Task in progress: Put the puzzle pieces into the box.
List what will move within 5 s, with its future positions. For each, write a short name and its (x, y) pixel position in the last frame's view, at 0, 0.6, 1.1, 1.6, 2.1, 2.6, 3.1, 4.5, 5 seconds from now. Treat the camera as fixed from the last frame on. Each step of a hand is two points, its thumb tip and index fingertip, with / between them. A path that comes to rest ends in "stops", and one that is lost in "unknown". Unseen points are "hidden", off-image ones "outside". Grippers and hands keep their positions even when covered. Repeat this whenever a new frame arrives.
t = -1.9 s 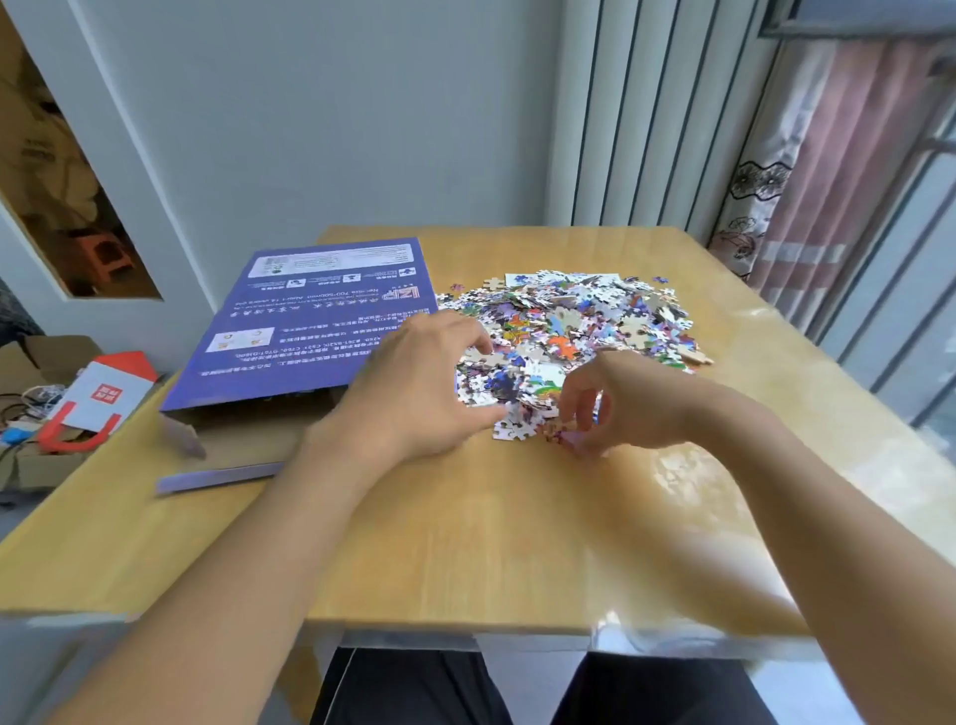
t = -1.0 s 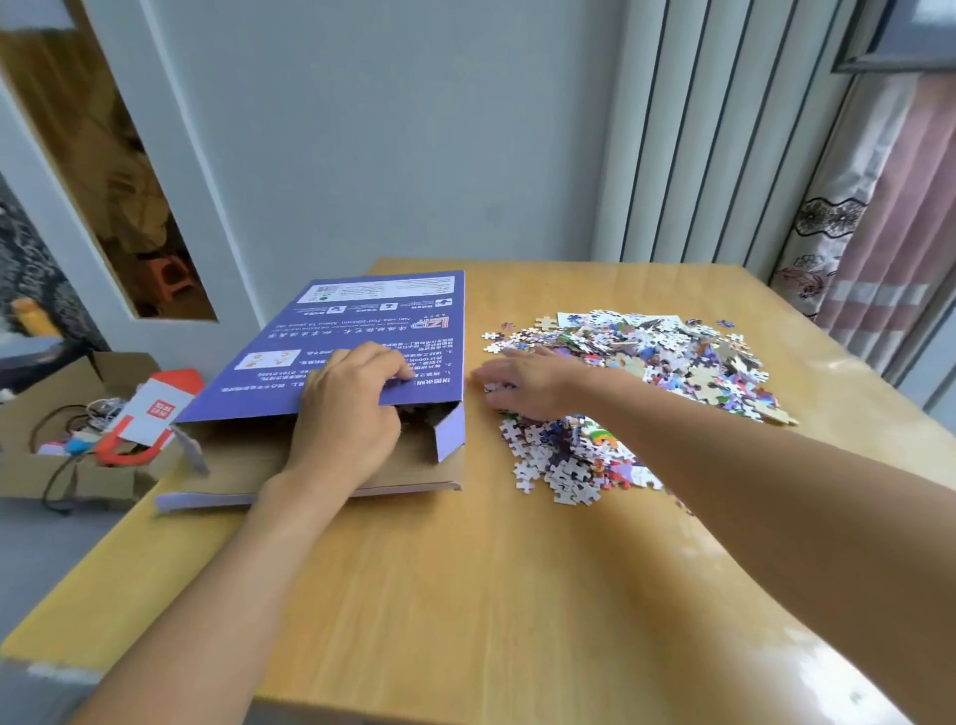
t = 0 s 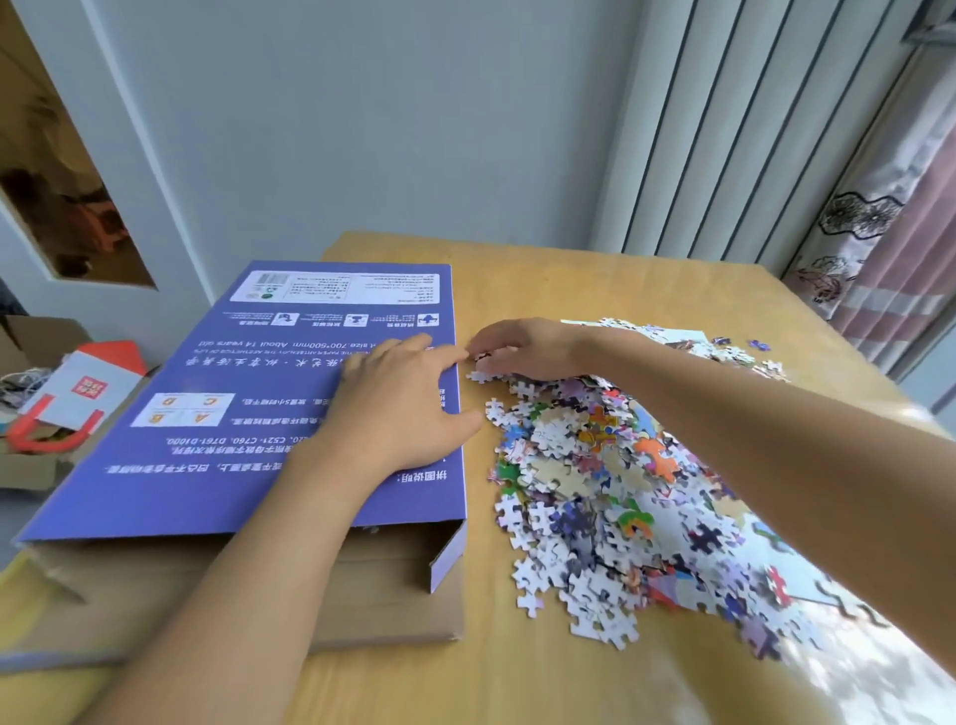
purple cardboard puzzle box: (284, 401) (284, 401) (284, 401) (314, 405) (303, 409) (306, 408) (337, 397) (338, 375) (279, 420)
small handful of puzzle pieces: hidden hidden hidden hidden (640, 418) (670, 388) (642, 438) (330, 441) hidden
left hand: (486, 405)/(467, 338) (525, 451)/(509, 377) (373, 507)/(452, 418) (379, 494)/(424, 467) (367, 509)/(406, 481) (330, 518)/(358, 439) (289, 495)/(303, 464) (276, 374)/(304, 359) (157, 550)/(210, 521)
right hand: (478, 360)/(465, 356) (602, 454)/(581, 373) (637, 473)/(618, 375) (636, 470)/(610, 373) (667, 430)/(619, 398) (655, 406)/(654, 377) (624, 415)/(610, 410) (387, 471)/(420, 519) (558, 408)/(500, 399)

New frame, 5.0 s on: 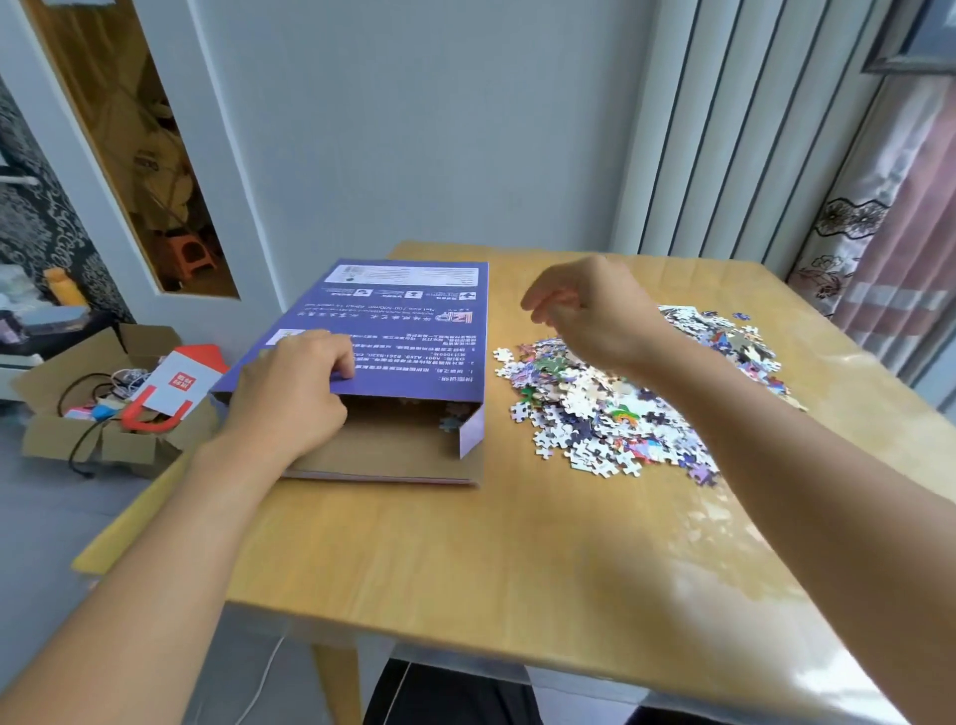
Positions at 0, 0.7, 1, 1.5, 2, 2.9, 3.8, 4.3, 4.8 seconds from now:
purple cardboard puzzle box: (376, 341) (384, 345) (380, 346) (380, 346) (380, 346) (380, 346) (388, 337) (376, 310) (363, 303)
handful of mostly white puzzle pieces: hidden hidden hidden (586, 383) (586, 389) (615, 355) (453, 370) (395, 348) (376, 330)
left hand: (315, 398)/(346, 381) (422, 402)/(446, 368) (463, 393)/(490, 340) (544, 376)/(557, 362) (547, 392)/(558, 369) (564, 384)/(565, 368) (341, 383)/(357, 362) (361, 287)/(387, 277) (355, 254)/(382, 253)
right hand: (558, 307)/(523, 306) (512, 378)/(501, 373) (571, 400)/(554, 344) (567, 402)/(569, 378) (570, 412)/(559, 374) (603, 387)/(601, 348) (447, 376)/(444, 362) (401, 310)/(399, 304) (368, 364)/(389, 335)

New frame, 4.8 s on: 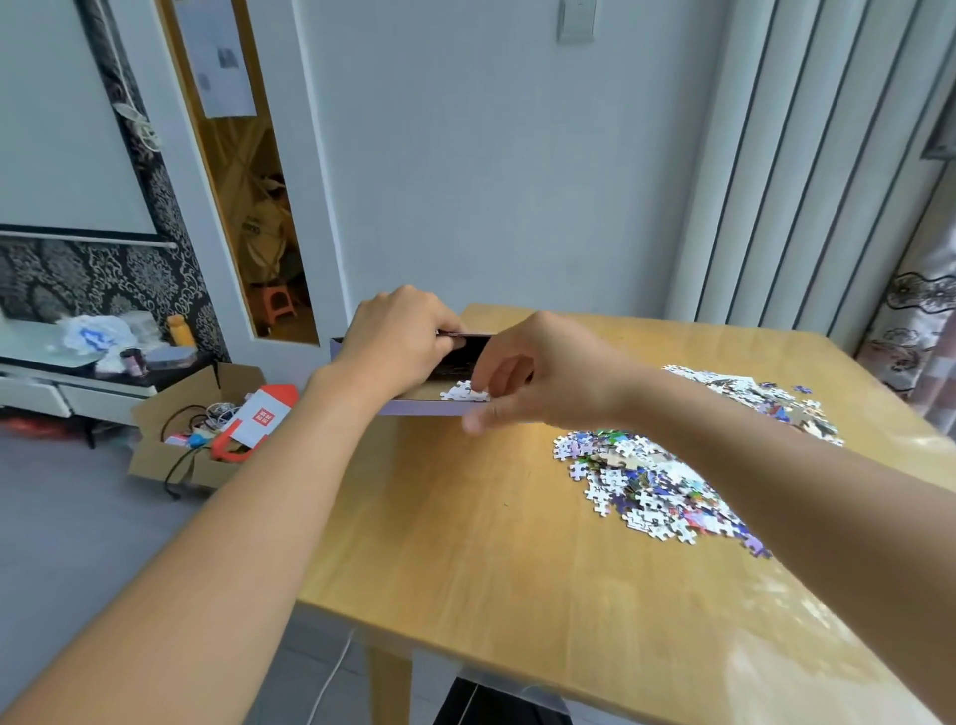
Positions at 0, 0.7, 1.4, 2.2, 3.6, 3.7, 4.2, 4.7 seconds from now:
purple cardboard puzzle box: (448, 366) (471, 307) (488, 377) (459, 405) stops
left hand: (450, 331)/(471, 329) (439, 272)/(453, 252) (465, 399)/(477, 380) (562, 418)/(555, 402) (640, 441)/(612, 432) (637, 428)/(623, 430) (609, 411)/(613, 418) (619, 410)/(622, 414)
right hand: (466, 423)/(481, 401) (537, 320)/(528, 314) (508, 439)/(517, 442) (555, 429)/(566, 409) (640, 464)/(657, 433) (655, 444)/(685, 448) (621, 449)/(673, 454) (622, 480)/(636, 455)

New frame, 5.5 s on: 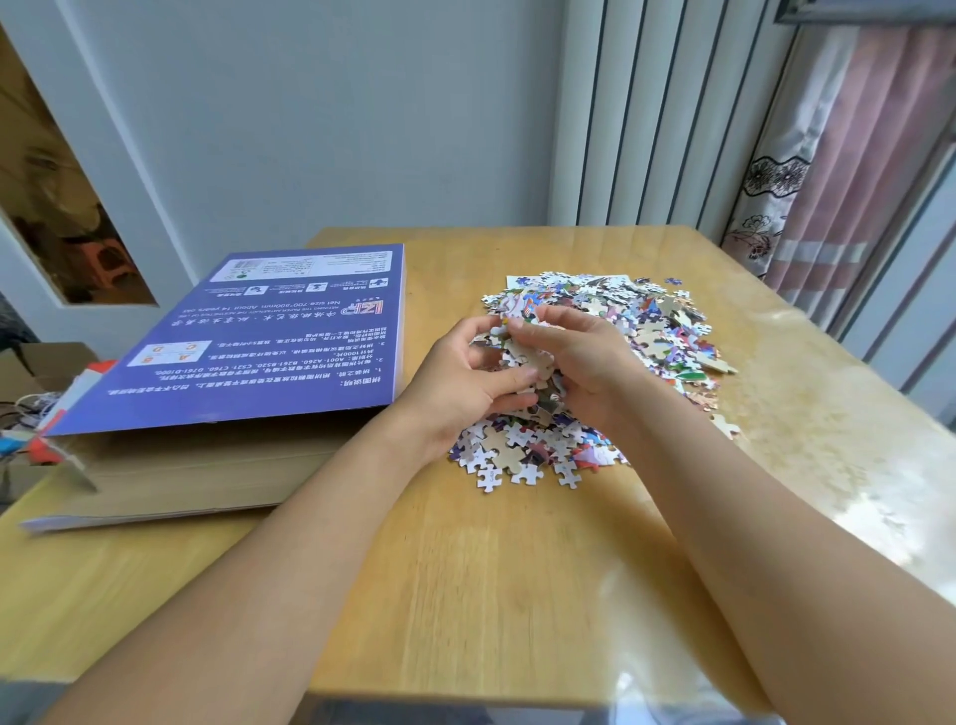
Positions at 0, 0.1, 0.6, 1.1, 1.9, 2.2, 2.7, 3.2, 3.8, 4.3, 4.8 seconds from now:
purple cardboard puzzle box: (266, 347) (266, 347) (266, 347) (266, 347) (260, 341) (229, 306) (234, 286) (241, 297) (260, 361) stops
handful of puzzle pieces with a green piece: (526, 363) (521, 364) (519, 347) (521, 360) (375, 316) (265, 272) (270, 298) hidden hidden hidden hidden
left hand: (536, 377)/(509, 325) (532, 383)/(510, 332) (524, 385)/(525, 347) (530, 403)/(510, 332) (176, 412)/(204, 378) (161, 278)/(189, 264) (158, 241)/(185, 236) (162, 268)/(190, 261) (309, 421)/(326, 370) (427, 326)/(440, 328) (467, 381)/(452, 359)
right hand: (507, 326)/(521, 315) (504, 331)/(515, 321) (509, 368)/(523, 347) (514, 384)/(538, 384) (359, 351)/(361, 340) (254, 309)/(275, 304) (323, 258)/(298, 239) (294, 267)/(268, 293) (472, 401)/(476, 325) (440, 382)/(433, 350) (510, 364)/(503, 332)

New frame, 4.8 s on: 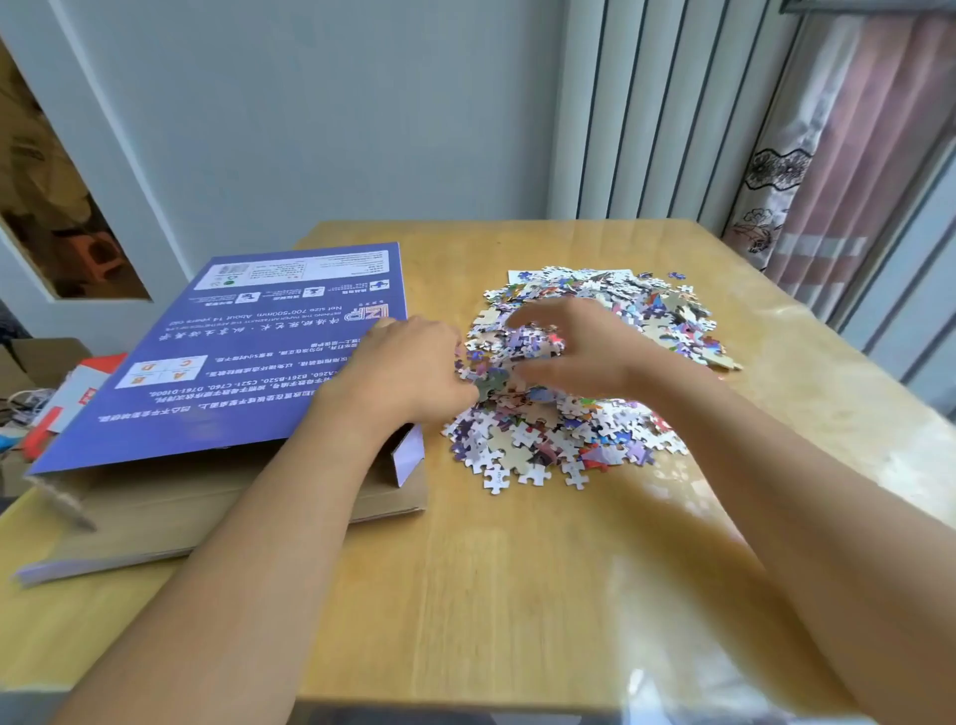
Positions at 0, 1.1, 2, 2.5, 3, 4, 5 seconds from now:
purple cardboard puzzle box: (257, 362) (257, 362) (257, 362) (259, 336) (259, 279) (256, 295) (260, 187)
large handful of multicolored puzzle pieces: hidden (519, 363) (517, 336) (439, 281) (302, 189) (294, 308) hidden
left hand: (472, 380)/(455, 357) (527, 409)/(515, 320) (438, 371)/(426, 305) (242, 375)/(263, 356) (231, 237)/(236, 201) (244, 251)/(238, 230) (212, 169)/(129, 153)
right hand: (516, 363)/(508, 329) (496, 377)/(527, 370) (513, 344)/(528, 348) (436, 277)/(438, 281) (281, 196)/(318, 174) (259, 296)/(284, 294) (351, 146)/(361, 143)

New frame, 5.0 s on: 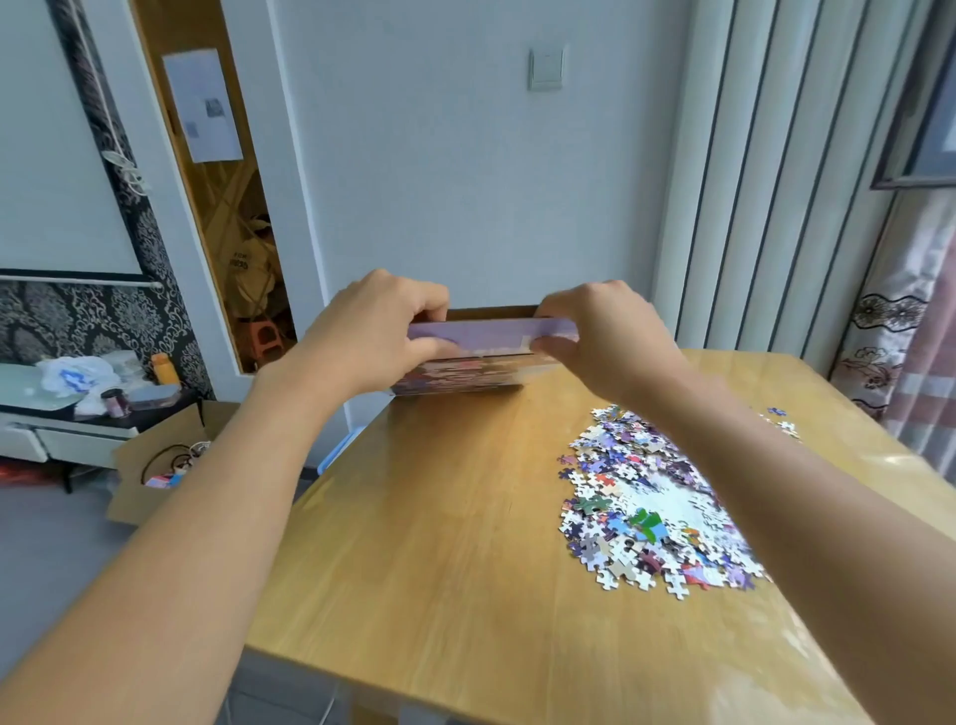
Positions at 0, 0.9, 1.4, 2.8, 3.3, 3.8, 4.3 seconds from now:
purple cardboard puzzle box: (471, 348) (457, 454) (457, 454) (457, 454) (457, 454) (457, 454) (452, 438)
handful of gray and cream puzzle pieces: hidden hidden hidden (628, 516) (662, 486) (653, 484) (527, 421)
left hand: (461, 347)/(427, 341) (443, 580)/(433, 548) (624, 564)/(618, 504) (607, 515)/(616, 479) (612, 484)/(623, 473) (556, 506)/(569, 454) (421, 449)/(436, 436)
right hand: (536, 334)/(541, 331) (569, 507)/(570, 467) (619, 529)/(616, 478) (632, 527)/(609, 507) (660, 491)/(679, 498) (649, 474)/(647, 470) (535, 410)/(538, 423)

